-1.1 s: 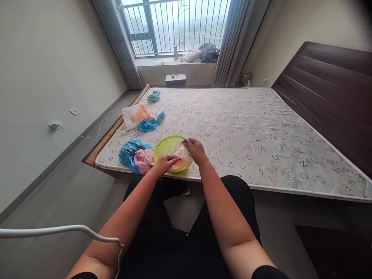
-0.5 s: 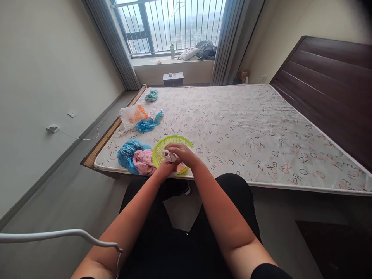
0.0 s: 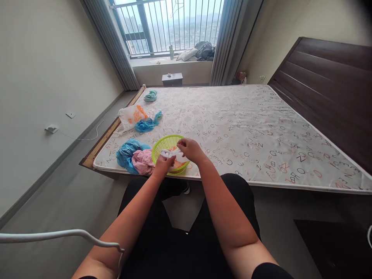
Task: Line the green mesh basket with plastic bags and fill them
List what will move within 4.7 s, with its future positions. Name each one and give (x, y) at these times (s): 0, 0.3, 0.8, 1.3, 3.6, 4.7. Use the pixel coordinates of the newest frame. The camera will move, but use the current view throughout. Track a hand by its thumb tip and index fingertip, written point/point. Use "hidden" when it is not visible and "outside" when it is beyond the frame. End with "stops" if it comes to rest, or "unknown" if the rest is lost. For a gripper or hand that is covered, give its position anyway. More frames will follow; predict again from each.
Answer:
left hand: (176, 155)/(172, 159) (171, 149)/(173, 155) (177, 155)/(175, 160) (172, 160)/(176, 158) (166, 187)/(169, 183) (169, 188)/(171, 185)
right hand: (178, 147)/(177, 148) (175, 157)/(176, 157) (173, 154)/(172, 149) (172, 162)/(169, 161) (182, 180)/(182, 181) (180, 194)/(182, 195)

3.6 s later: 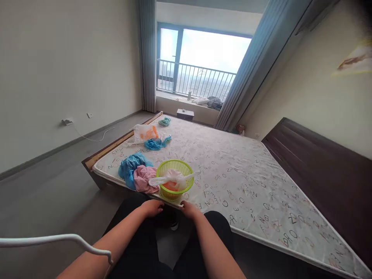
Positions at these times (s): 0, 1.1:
right hand: (179, 208)/(179, 209) (173, 224)/(175, 226)

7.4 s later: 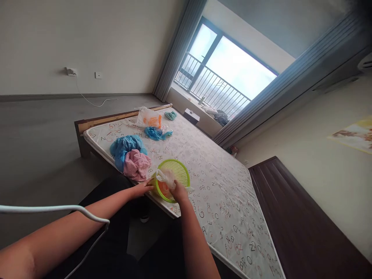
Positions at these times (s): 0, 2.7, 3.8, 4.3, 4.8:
green mesh basket: (173, 181) (175, 179) (175, 179) (154, 181) (162, 189)
translucent white bag with red contents: (167, 183) (160, 152) stops
pink cloth: (137, 165) (140, 162) hidden (147, 198) (155, 197)
left hand: (155, 187)/(154, 178) (135, 160)/(134, 162) unknown
right hand: (171, 189)/(173, 180) (182, 208)/(189, 198) (179, 208)/(181, 199) (157, 201)/(169, 190) (167, 207)/(167, 202)

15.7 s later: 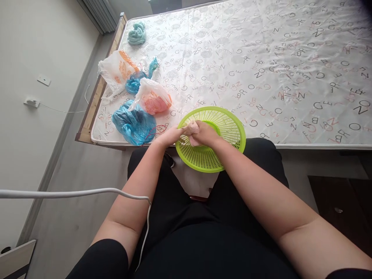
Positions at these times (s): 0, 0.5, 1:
green mesh basket: (210, 139) (208, 120) (211, 119)
pink cloth: (193, 133) (187, 122) (198, 112)
left hand: (188, 127)/(190, 129) (183, 122)/(185, 117) (189, 121)/(190, 116)
right hand: (189, 135)/(192, 128) (186, 130)/(188, 119) (195, 119)/(198, 112)

